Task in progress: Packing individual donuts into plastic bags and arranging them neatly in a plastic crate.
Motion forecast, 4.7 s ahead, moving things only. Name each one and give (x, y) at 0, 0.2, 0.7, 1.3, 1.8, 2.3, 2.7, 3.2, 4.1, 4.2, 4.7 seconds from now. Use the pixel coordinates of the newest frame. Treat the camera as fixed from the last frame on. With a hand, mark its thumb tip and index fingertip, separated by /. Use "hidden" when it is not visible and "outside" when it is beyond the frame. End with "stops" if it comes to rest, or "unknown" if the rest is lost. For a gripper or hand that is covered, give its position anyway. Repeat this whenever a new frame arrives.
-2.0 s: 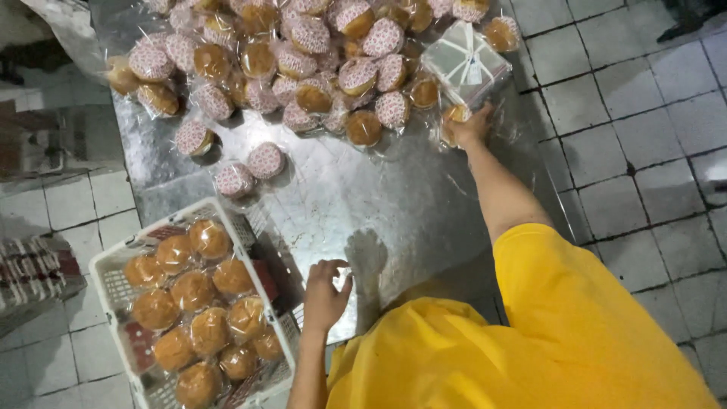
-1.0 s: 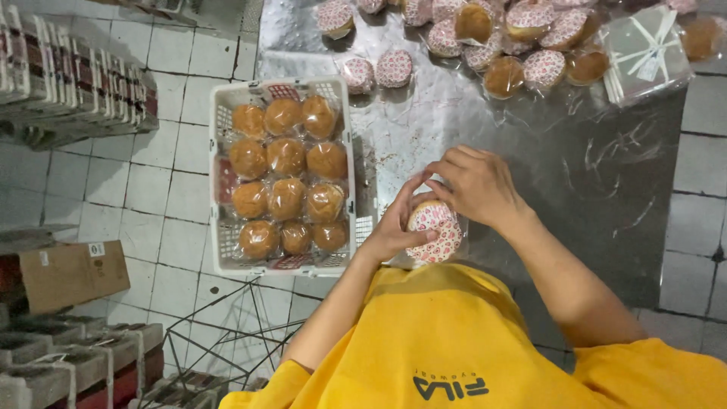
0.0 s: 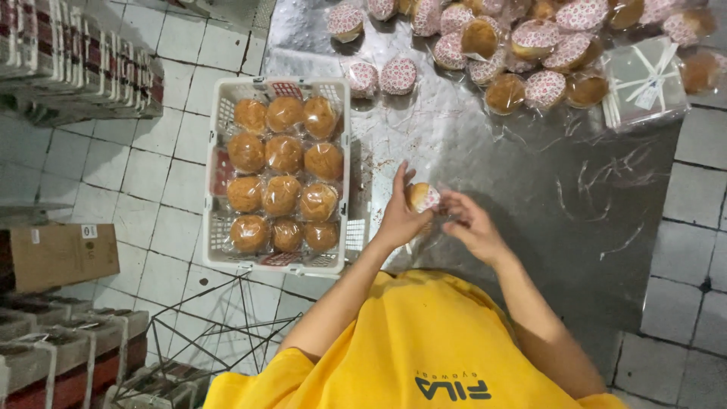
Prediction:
bagged donut in patterned paper cup: (424, 198) (446, 198) (449, 212) (405, 213) (272, 231) (287, 236) (281, 237) stops
bagged donut in patterned paper cup: (398, 76) (398, 76) (398, 76) (398, 76) (398, 76) (396, 68) (400, 151) (421, 224) (461, 217) (463, 210) (491, 212)
left hand: (436, 211)/(405, 162) (450, 194)/(421, 154) (428, 182)/(428, 183) (381, 214)/(387, 205) (255, 232)/(257, 211) (304, 223)/(301, 206) (389, 182)/(372, 166) (421, 237)/(423, 181) (464, 213)/(456, 177) (473, 208)/(457, 174) (480, 175)/(486, 167)
right hand: (451, 225)/(449, 191) (447, 205)/(459, 177) (473, 180)/(480, 182) (415, 218)/(414, 188) (272, 248)/(265, 223) (382, 82)/(397, 49) (394, 164)/(398, 127) (435, 193)/(437, 188) (540, 241)/(545, 223) (526, 221)/(521, 207) (504, 217)/(501, 206)

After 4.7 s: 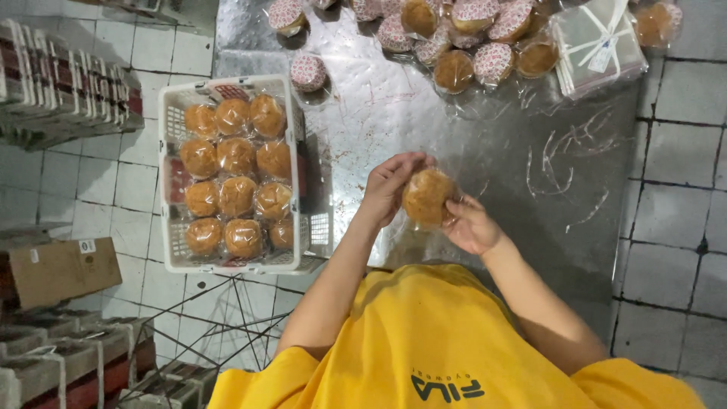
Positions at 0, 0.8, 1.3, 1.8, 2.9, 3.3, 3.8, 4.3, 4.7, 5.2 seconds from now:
bagged donut in patterned paper cup: (429, 197) (417, 205) (413, 201) (270, 239) stops
bagged donut in patterned paper cup: (308, 72) (308, 72) (308, 72) (308, 72) (311, 121) (242, 200) (250, 241) (313, 220) (402, 178) (414, 193)
left hand: (410, 160)/(421, 152) (398, 180)/(396, 179) (398, 216)/(399, 211) (246, 250)/(241, 224) (275, 154)/(251, 117) (237, 209)/(236, 156) (245, 255)/(235, 183) (307, 225)/(297, 172) (387, 197)/(361, 153) (376, 150)/(384, 152)
right hand: (440, 200)/(436, 189) (451, 174)/(457, 177) (432, 205)/(433, 198) (275, 260)/(270, 229) (308, 120)/(333, 94) (226, 158)/(239, 144) (246, 170)/(255, 170) (446, 206)/(444, 197) (390, 189)/(399, 163) (436, 146)/(445, 147)

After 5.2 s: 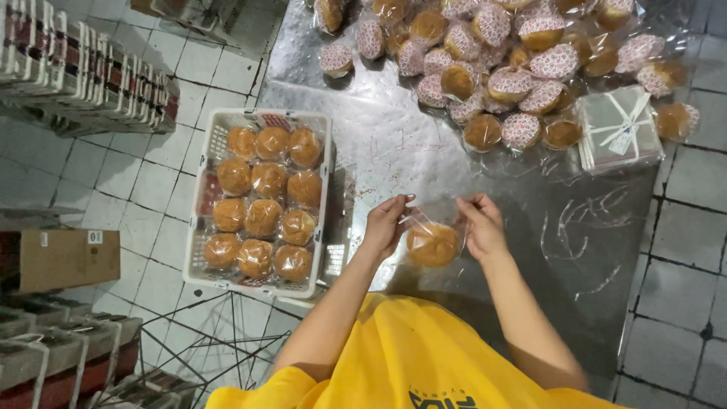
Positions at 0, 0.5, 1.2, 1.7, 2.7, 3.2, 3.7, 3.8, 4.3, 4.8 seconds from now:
bagged donut in patterned paper cup: (432, 243) (452, 251) (412, 253) (418, 242) (249, 156) stops
bagged donut in patterned paper cup: (482, 133) (482, 133) (482, 133) (482, 133) (482, 133) (482, 133) (483, 138) (471, 166) (401, 242) (356, 260)
left hand: (403, 198)/(409, 200) (422, 234)/(423, 206) (397, 204)/(404, 203) (403, 236)/(403, 235) (170, 213)/(188, 193) unknown
right hand: (458, 203)/(466, 205) (472, 226)/(479, 226) (454, 213)/(461, 217) (429, 244)/(434, 242) (253, 178)/(247, 138) (415, 183)/(427, 162) (457, 160)/(482, 128) (450, 176)/(463, 151) (434, 219)/(422, 211) (372, 252)/(366, 213)

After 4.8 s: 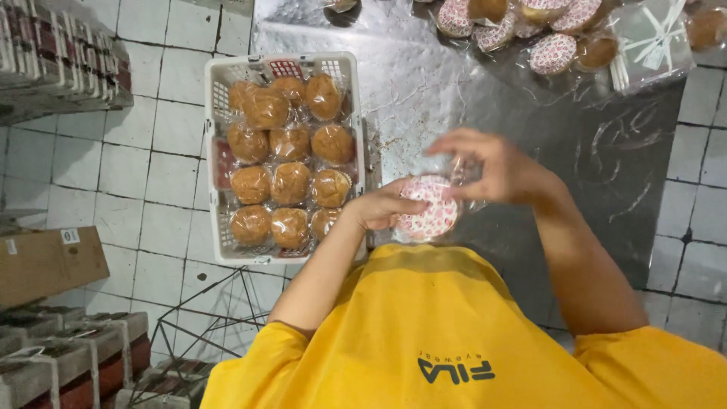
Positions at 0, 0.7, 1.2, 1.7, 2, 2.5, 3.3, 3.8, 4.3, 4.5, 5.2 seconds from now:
bagged donut in patterned paper cup: (426, 207) (452, 188) (450, 181) (453, 193) (454, 197) (431, 166) (460, 176) (442, 170) (303, 118) (304, 114) (308, 114)
bagged donut in patterned paper cup: (487, 8) (487, 8) (487, 8) (487, 8) (487, 8) (487, 8) (487, 8) (487, 8) (487, 8) (487, 8) (479, 56)
left hand: (418, 195)/(444, 183) (370, 151)/(434, 147) (452, 190)/(447, 153) (457, 201)/(444, 136) (456, 201)/(445, 138) (436, 156)/(421, 125) (434, 141)/(437, 136) (419, 174)/(421, 171) (278, 128)/(274, 97) (276, 143)/(267, 99) (451, 147)/(431, 109)
right hand: (450, 195)/(438, 153) (464, 200)/(453, 155) (479, 149)/(482, 142) (457, 135)/(457, 131) (471, 119)/(472, 118) (496, 171)/(493, 165) (489, 136)/(497, 140) (456, 174)/(461, 165) (308, 141)/(297, 102) (303, 132)/(300, 83) (468, 68)/(482, 54)

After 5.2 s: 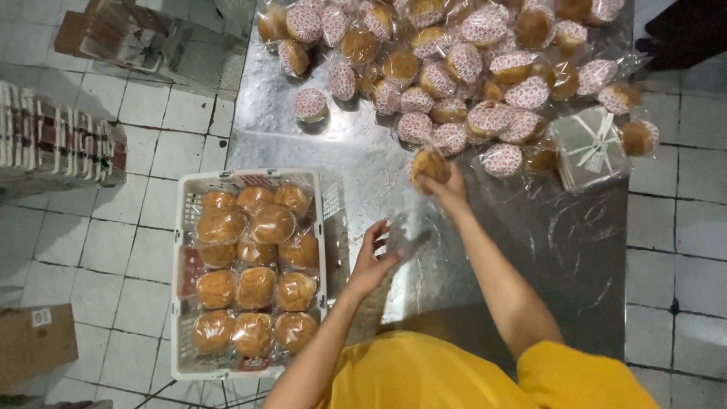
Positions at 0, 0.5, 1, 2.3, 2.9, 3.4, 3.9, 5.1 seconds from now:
bagged donut in patterned paper cup: (428, 169) (420, 291) (383, 311) (379, 299) (354, 321) (281, 288) (218, 267) (230, 262)
bagged donut in patterned paper cup: (449, 139) (449, 139) (449, 139) (449, 139) (449, 139) (449, 139) (449, 139) (419, 281)
left hand: (403, 258)/(385, 219) (415, 296)/(403, 259) (389, 306)/(381, 283) (378, 287)/(367, 261) (310, 279)/(324, 273) (254, 294)/(252, 290) (245, 287)/(227, 254) (424, 299)/(408, 259)
right hand: (418, 181)/(432, 165) (438, 273)/(426, 260) (410, 267)/(399, 276) (475, 270)/(472, 259) (373, 294)/(368, 274) (300, 295)/(311, 275) (323, 241)/(324, 234) (429, 300)/(444, 262)

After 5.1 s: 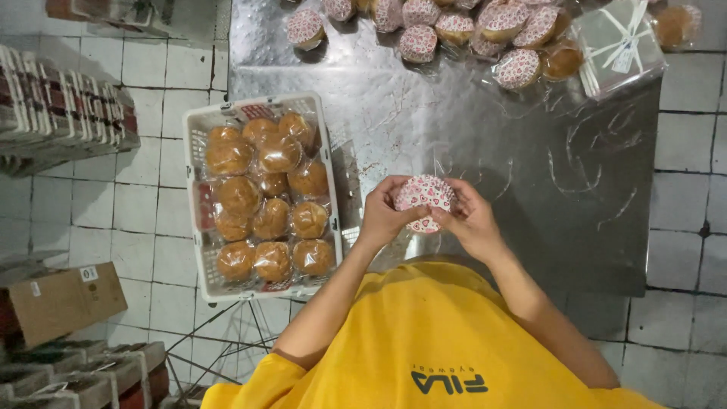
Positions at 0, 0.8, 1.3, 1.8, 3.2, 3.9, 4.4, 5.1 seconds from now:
bagged donut in patterned paper cup: (425, 203) (383, 239) (406, 242) (382, 216) (423, 216) (289, 204) stops
bagged donut in patterned paper cup: (418, 43) (418, 43) (418, 43) (418, 43) (418, 43) (418, 43) (416, 49) (402, 205)
left hand: (428, 213)/(411, 177) (379, 255)/(363, 187) (403, 257)/(376, 179) (377, 211)/(362, 179) (404, 215)/(406, 216) (293, 226)/(283, 186) (361, 210)/(363, 181) (410, 210)/(400, 171)
right hand: (433, 214)/(448, 178) (398, 199)/(406, 187) (388, 170)/(386, 174) (475, 209)/(478, 189) (430, 218)/(437, 216) (301, 220)/(287, 188) (406, 74)/(416, 33) (422, 187)/(419, 177)

